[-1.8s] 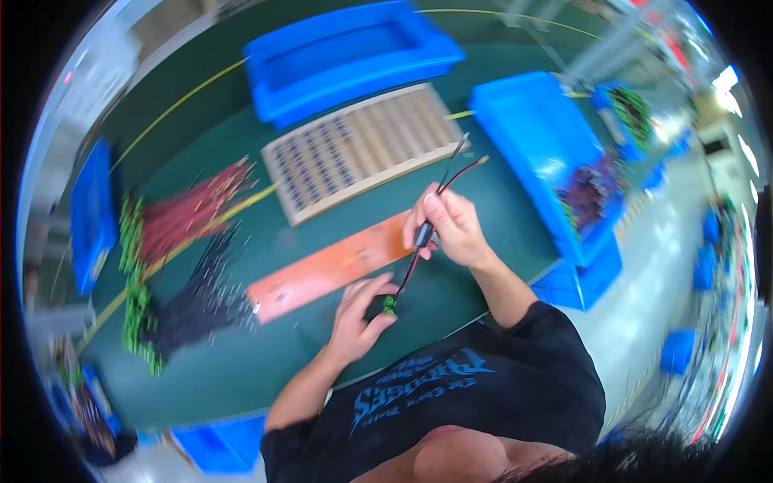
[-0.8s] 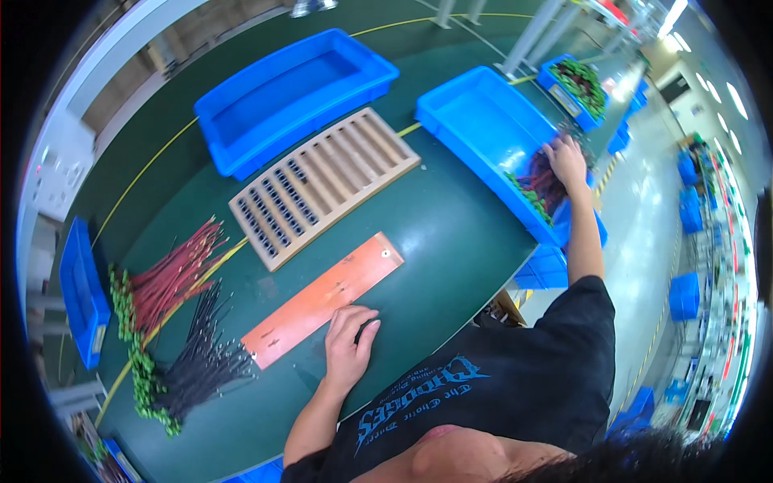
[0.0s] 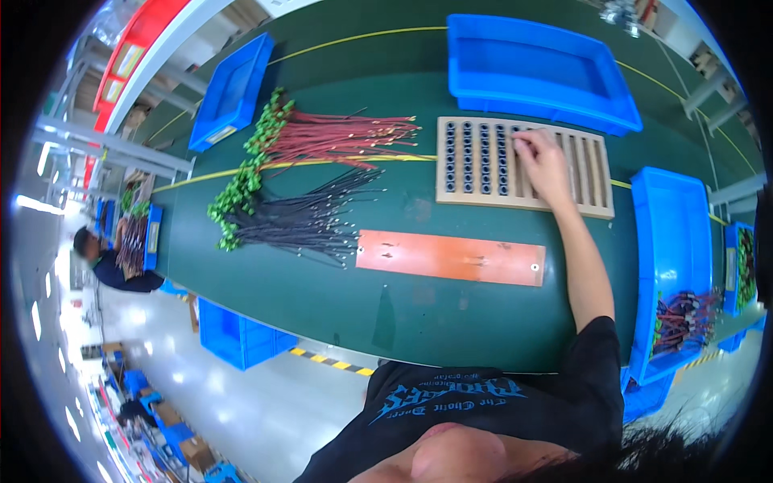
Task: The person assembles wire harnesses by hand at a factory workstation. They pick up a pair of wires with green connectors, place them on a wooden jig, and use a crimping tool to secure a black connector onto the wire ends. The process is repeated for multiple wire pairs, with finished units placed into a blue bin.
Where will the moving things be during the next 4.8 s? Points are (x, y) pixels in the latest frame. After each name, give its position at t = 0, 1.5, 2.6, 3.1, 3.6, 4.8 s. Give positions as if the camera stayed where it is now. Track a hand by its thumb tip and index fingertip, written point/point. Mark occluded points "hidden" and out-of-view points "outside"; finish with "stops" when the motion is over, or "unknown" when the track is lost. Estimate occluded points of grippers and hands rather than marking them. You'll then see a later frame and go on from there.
red and black wire pair with green connectors: hidden hidden hidden hidden (288, 222) (409, 235)
left hand: (349, 379)/(356, 383) (377, 403)/(387, 406) (327, 134)/(328, 132) (300, 160)/(301, 153) (293, 228)/(294, 222) (452, 235)/(449, 231)
right hand: (518, 143)/(517, 138) (529, 136)/(526, 133) (518, 142)/(519, 140) (517, 140)/(517, 138) (518, 140)/(519, 139) (532, 167)/(532, 158)

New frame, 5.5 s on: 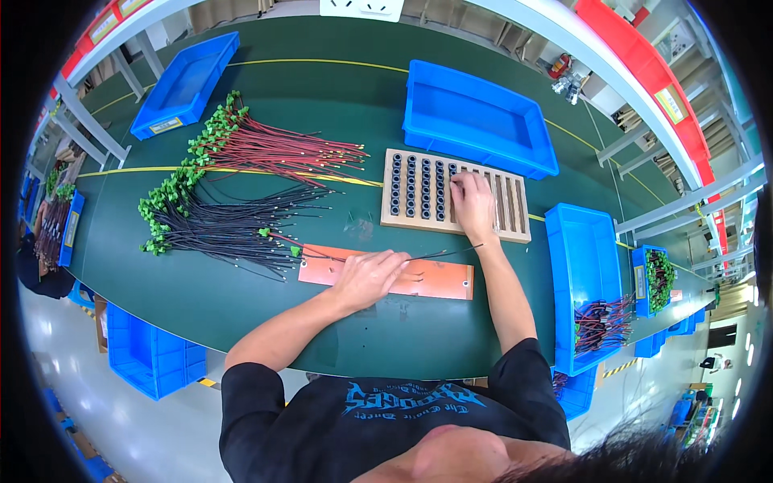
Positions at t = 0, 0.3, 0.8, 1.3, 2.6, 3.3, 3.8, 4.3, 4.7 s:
red and black wire pair with green connectors: (377, 258) (366, 260) (366, 261) (379, 265) (388, 250) (404, 279) (407, 275) (404, 279) (401, 282)
black cylindrical ferrite core: (454, 181) (491, 223) (475, 238) (452, 248) (462, 251) (383, 277) (391, 272) (387, 274) (379, 276)
left hand: (401, 265)/(401, 259) (399, 264)/(400, 257) (400, 262)/(401, 256) (405, 270)/(408, 261) (365, 254)/(363, 246) (328, 291)/(339, 265) (312, 266)/(318, 256) (319, 261)/(324, 251) (322, 262)/(324, 250)
right hand: (456, 183)/(458, 178) (498, 222)/(494, 209) (478, 242)/(477, 226) (458, 249)/(458, 239) (465, 254)/(460, 241) (388, 277)/(378, 270) (398, 275)/(392, 264) (388, 279)/(383, 264) (381, 281)/(375, 266)

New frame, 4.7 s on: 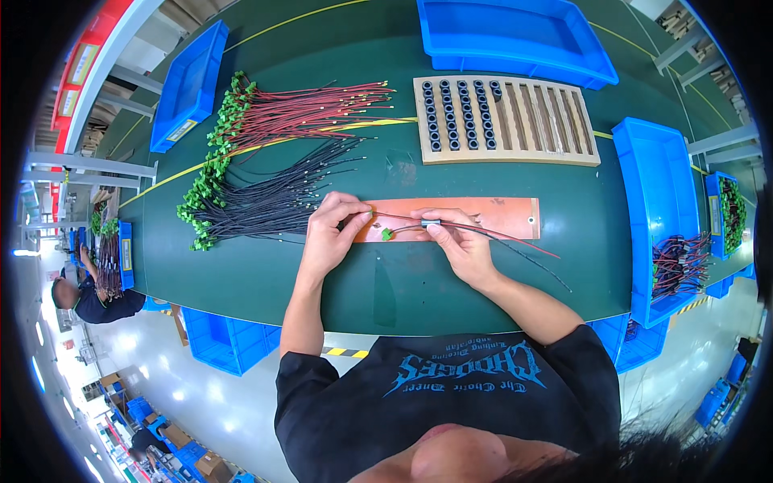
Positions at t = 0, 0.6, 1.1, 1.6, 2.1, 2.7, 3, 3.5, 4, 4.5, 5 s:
red and black wire pair with green connectors: (457, 226) (449, 227) (451, 224) (441, 217) (404, 212) (430, 203) (436, 196) (436, 196) (438, 200) (439, 202) (447, 216)
black cylindrical ferrite core: (430, 223) (425, 227) (427, 222) (431, 221) (426, 223) (457, 204) (462, 195) (463, 194) (466, 193) (464, 194) (461, 204)
left hand: (367, 217)/(366, 204) (371, 234)/(373, 221) (367, 231)/(365, 222) (423, 261)/(443, 243) (342, 174)/(355, 155) (418, 190)/(420, 182) (418, 188)/(418, 180) (420, 188)/(417, 183) (426, 202)/(422, 201) (428, 207)/(423, 207) (438, 216)/(442, 219)
right hand: (433, 229)/(424, 213) (427, 232)/(420, 219) (429, 227)/(420, 216) (419, 228)/(419, 218) (417, 231)/(418, 217) (452, 216)/(452, 202) (462, 198)/(462, 184) (465, 197)/(464, 183) (466, 196)/(464, 184) (467, 198)/(463, 186) (466, 207)/(463, 184)

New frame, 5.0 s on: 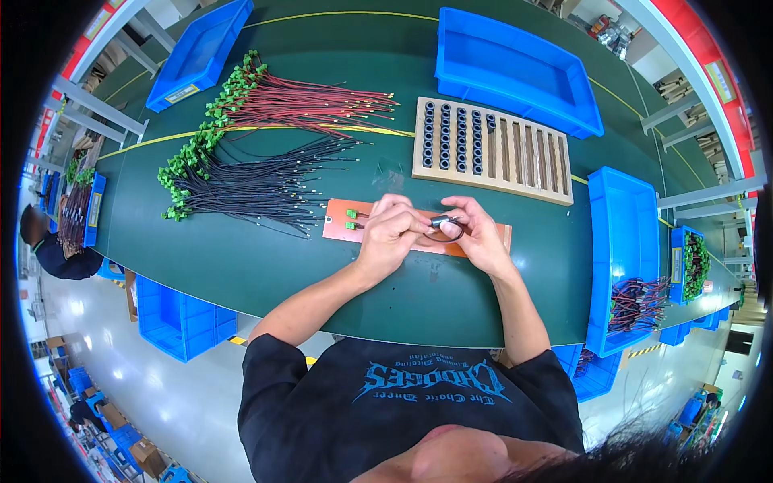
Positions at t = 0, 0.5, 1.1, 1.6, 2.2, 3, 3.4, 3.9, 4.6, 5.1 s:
left hand: (417, 228)/(421, 231) (418, 227)/(426, 231) (425, 232)/(433, 217) (455, 233)/(459, 228) (448, 231)/(452, 227) (448, 232)/(453, 229) (455, 228)/(456, 229) (453, 222)/(456, 225) (444, 209)/(451, 216) (420, 232)/(429, 218)
right hand: (444, 224)/(445, 203) (461, 219)/(459, 214) (487, 221)/(486, 222) (482, 228)/(479, 224) (473, 227)/(471, 230) (470, 228)/(466, 231) (470, 227)/(469, 232) (478, 224)/(476, 230) stops

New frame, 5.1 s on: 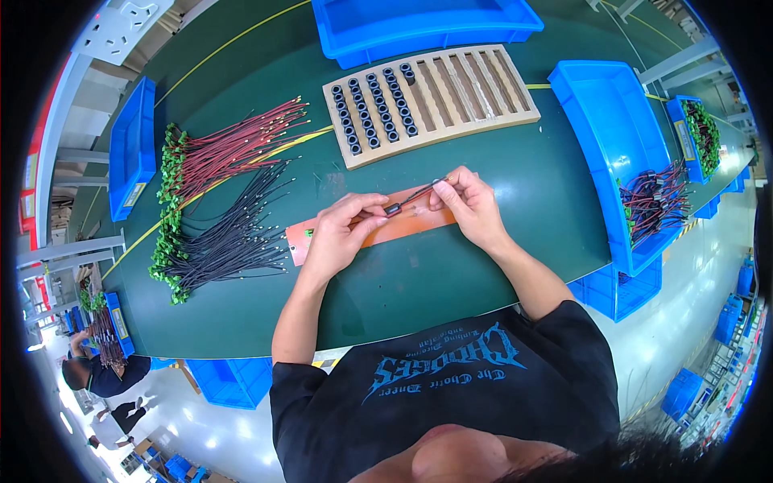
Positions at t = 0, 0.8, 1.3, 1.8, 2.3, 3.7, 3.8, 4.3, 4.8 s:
left hand: (382, 220)/(384, 202) (380, 213)/(376, 196) (375, 208)/(374, 188) (379, 215)/(381, 193) (386, 224)/(387, 196) (405, 203)/(404, 201) (405, 203)/(404, 201) (402, 200)/(401, 196) (394, 230)/(389, 217)
right hand: (438, 185)/(439, 191) (419, 209)/(410, 195) (400, 197)/(397, 189) (402, 198)/(396, 192) (403, 216)/(393, 198) (422, 185)/(416, 192) (422, 186)/(416, 191) (419, 189)/(422, 192) (431, 203)/(441, 203)

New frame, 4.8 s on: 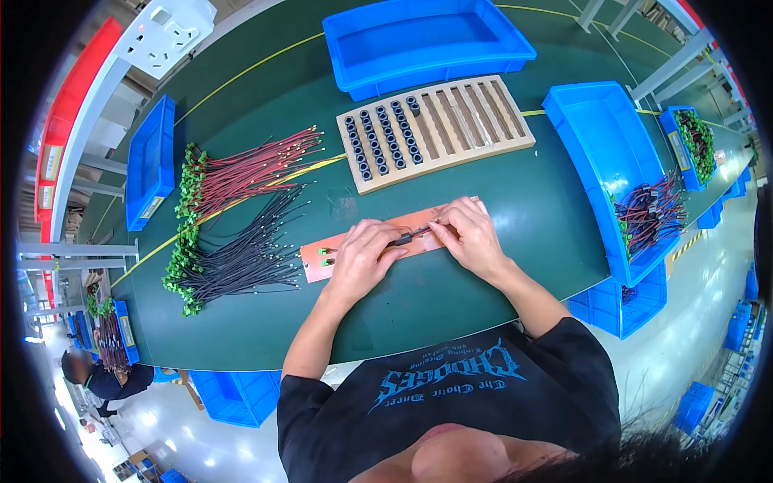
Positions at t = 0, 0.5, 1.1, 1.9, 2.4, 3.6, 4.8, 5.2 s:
red and black wire pair with green connectors: (396, 242) (398, 239) (400, 239) (401, 238) (395, 237) (388, 227) (422, 256) (440, 275)
black cylindrical ferrite core: (402, 239) (403, 237) (405, 237) (406, 237) (408, 232) (395, 223) (416, 261) (438, 277)
left hand: (402, 251)/(397, 239) (401, 246)/(395, 239) (405, 243)/(398, 221) (406, 244)/(399, 233) (405, 237)/(399, 215) (387, 231)/(380, 207) (425, 269)/(419, 253) (444, 284)/(445, 268)
right hand: (436, 226)/(444, 226) (448, 219)/(456, 220) (456, 217)/(467, 219) (459, 214)/(468, 217) (415, 247)/(413, 208) (409, 229)/(416, 214) (436, 223)/(423, 224) (440, 209)/(427, 221)

